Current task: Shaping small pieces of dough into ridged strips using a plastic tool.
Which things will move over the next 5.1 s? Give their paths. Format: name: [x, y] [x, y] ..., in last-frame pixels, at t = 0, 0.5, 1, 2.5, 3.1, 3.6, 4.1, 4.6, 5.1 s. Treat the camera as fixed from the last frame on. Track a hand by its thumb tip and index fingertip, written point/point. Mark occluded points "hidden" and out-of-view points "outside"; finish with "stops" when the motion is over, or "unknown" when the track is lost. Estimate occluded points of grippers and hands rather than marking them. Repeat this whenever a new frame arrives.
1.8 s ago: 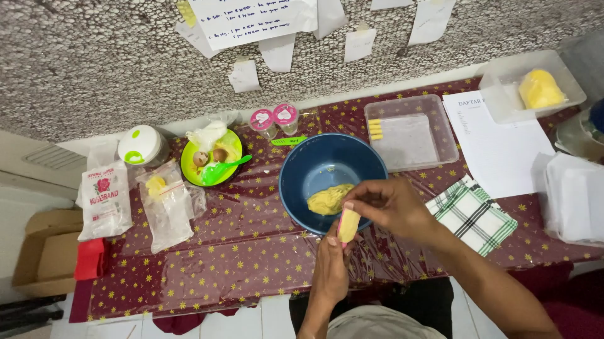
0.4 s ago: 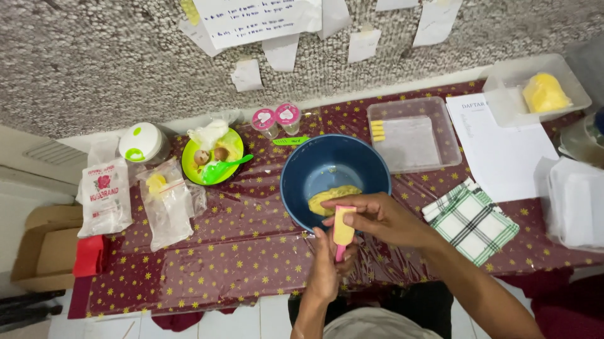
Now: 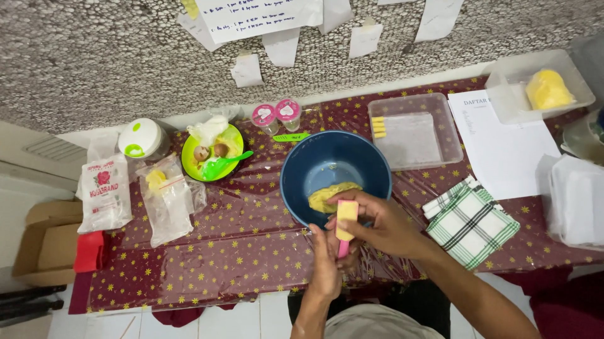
left hand: [312, 226]/[355, 237] [310, 223]/[358, 211] [301, 219]/[359, 232] [317, 221]/[367, 223] [326, 221]/[365, 224] [329, 221]/[365, 227] [333, 224]/[361, 210] [333, 224]/[367, 236] [327, 223]/[365, 221]
right hand: [339, 224]/[327, 205] [335, 227]/[330, 190] [341, 235]/[337, 190] [359, 215]/[343, 202] [351, 218]/[349, 203] [347, 219]/[336, 204] [348, 215]/[340, 214] [351, 209]/[342, 217] [351, 209]/[339, 214]

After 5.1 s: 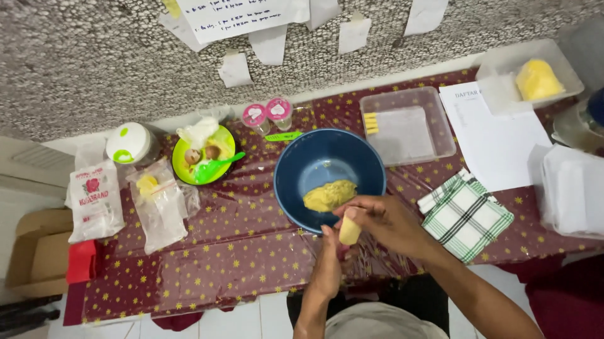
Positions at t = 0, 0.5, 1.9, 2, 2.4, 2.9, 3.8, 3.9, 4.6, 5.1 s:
small piece of yellow dough: [350, 228] [355, 227] [347, 220] [345, 220] [350, 224] [352, 224] [350, 222] [349, 220] [350, 218] [344, 215]
left hand: [322, 225]/[359, 222] [328, 225]/[365, 229] [319, 227]/[361, 238] [316, 225]/[359, 235] [320, 228]/[364, 239] [325, 227]/[365, 215] [316, 228]/[364, 237] [313, 226]/[363, 237] [317, 225]/[364, 235] [312, 224]/[357, 204]
right hand: [345, 210]/[333, 216] [343, 208]/[337, 225] [353, 206]/[339, 205] [355, 206]/[338, 200] [357, 206]/[344, 201] [346, 214]/[337, 204] [356, 209]/[337, 216] [359, 209]/[335, 207] [354, 218]/[336, 205] [354, 228]/[341, 196]

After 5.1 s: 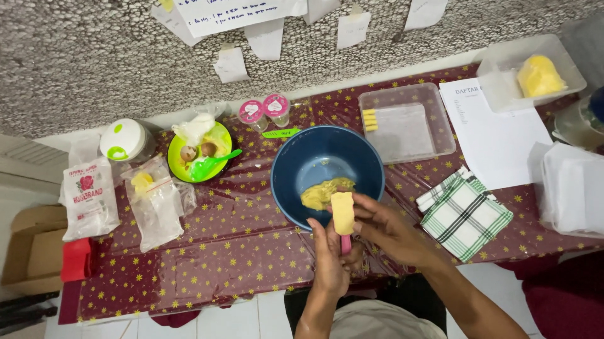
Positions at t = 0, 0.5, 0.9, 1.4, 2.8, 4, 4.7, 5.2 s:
pink ridged plastic paddle: [343, 221] [344, 223] [350, 231] [349, 235] [323, 235] [331, 239] [320, 229] [342, 232]
small piece of yellow dough: [343, 213] [343, 215] [351, 226] [353, 234] [323, 233] [331, 238] [320, 226] [344, 227]
left hand: [310, 221]/[355, 200] [310, 224]/[362, 219] [320, 237]/[369, 234] [330, 250]/[372, 223] [293, 251]/[337, 244] [300, 244]/[347, 253] [288, 234]/[335, 243] [316, 232]/[358, 237]
right hand: [352, 226]/[339, 193] [346, 234]/[340, 183] [359, 226]/[343, 199] [365, 219]/[351, 222] [336, 185]/[333, 181] [343, 215]/[338, 216] [337, 197]/[323, 183] [335, 210]/[326, 214]

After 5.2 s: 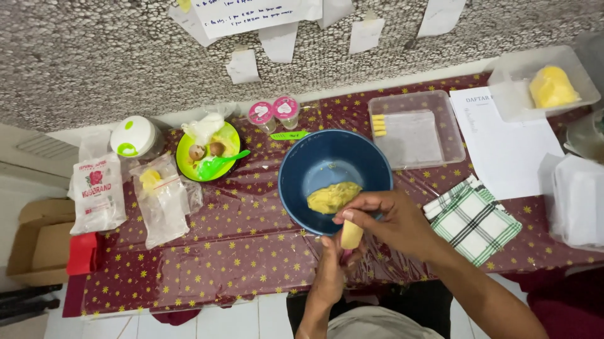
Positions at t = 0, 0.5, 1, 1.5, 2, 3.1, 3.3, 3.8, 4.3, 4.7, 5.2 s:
pink ridged plastic paddle: [350, 237] [350, 241] [355, 241] [354, 238] [357, 238] [363, 238] [358, 236] [356, 232] [362, 230] stops
small piece of yellow dough: [352, 233] [350, 235] [356, 235] [353, 233] [357, 232] [365, 231] [358, 228] [356, 224] [362, 222] [367, 224] [366, 224]
left hand: [324, 236]/[366, 243] [313, 230]/[365, 260] [320, 235]/[370, 258] [322, 242]/[370, 249] [327, 242]/[372, 244] [334, 234]/[378, 250] [323, 232]/[375, 250] [322, 232]/[367, 211] [313, 232]/[361, 204] [317, 238]/[364, 206] [312, 239]/[366, 202]
right hand: [344, 215]/[335, 219] [366, 232]/[353, 212] [366, 224]/[360, 213] [365, 218]/[356, 208] [365, 213]/[358, 212] [359, 211]/[358, 223] [371, 214]/[352, 207] [363, 226]/[352, 199] [358, 256]/[360, 184] [357, 257]/[365, 183] [365, 250]/[369, 179]

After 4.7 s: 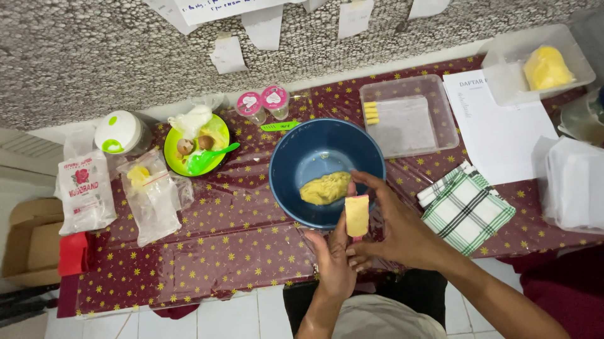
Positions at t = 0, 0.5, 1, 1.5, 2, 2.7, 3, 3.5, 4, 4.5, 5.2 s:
left hand: [306, 232]/[354, 198] [300, 233]/[356, 194] [308, 234]/[365, 199] [316, 240]/[370, 204] [313, 243]/[373, 200] [316, 242]/[375, 209] [317, 244]/[374, 209] [309, 241]/[372, 204] [309, 241]/[368, 201] [312, 243]/[371, 207] [314, 243]/[370, 209]
right hand: [347, 250]/[353, 175] [354, 244]/[356, 171] [360, 233]/[352, 170] [357, 243]/[348, 187] [359, 229]/[345, 179] [359, 239]/[356, 207] [363, 233]/[357, 203] [364, 214]/[360, 201] [362, 230]/[364, 222] [363, 227]/[365, 216] [358, 221]/[361, 210]

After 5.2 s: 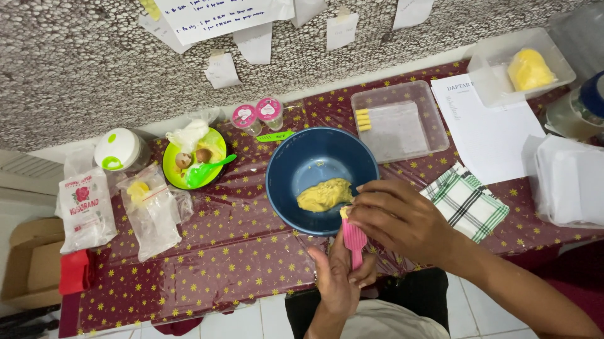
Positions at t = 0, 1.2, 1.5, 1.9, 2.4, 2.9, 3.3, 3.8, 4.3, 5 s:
pink ridged plastic paddle: [354, 236] [355, 234] [355, 234] [349, 231] [341, 224] [337, 220] [336, 220] [305, 208] [281, 203] [283, 202]
small piece of yellow dough: [348, 212] [354, 204] [352, 204] [356, 181] [367, 126] [364, 131] stops
left hand: [310, 248]/[364, 211] [313, 247]/[363, 211] [314, 244]/[370, 214] [312, 238]/[366, 209] [303, 230]/[359, 205] [298, 226]/[354, 202] [298, 226]/[353, 202] [272, 219]/[320, 193] [273, 204]/[294, 190] [281, 200]/[297, 190]
right hand: [352, 223]/[353, 212] [358, 215]/[347, 199] [353, 204]/[346, 199] [361, 192]/[351, 180] [376, 124]/[379, 126] [366, 131]/[373, 133] [369, 130]/[372, 131] [373, 120]/[372, 118] [320, 196]/[324, 198] [322, 195]/[318, 188]

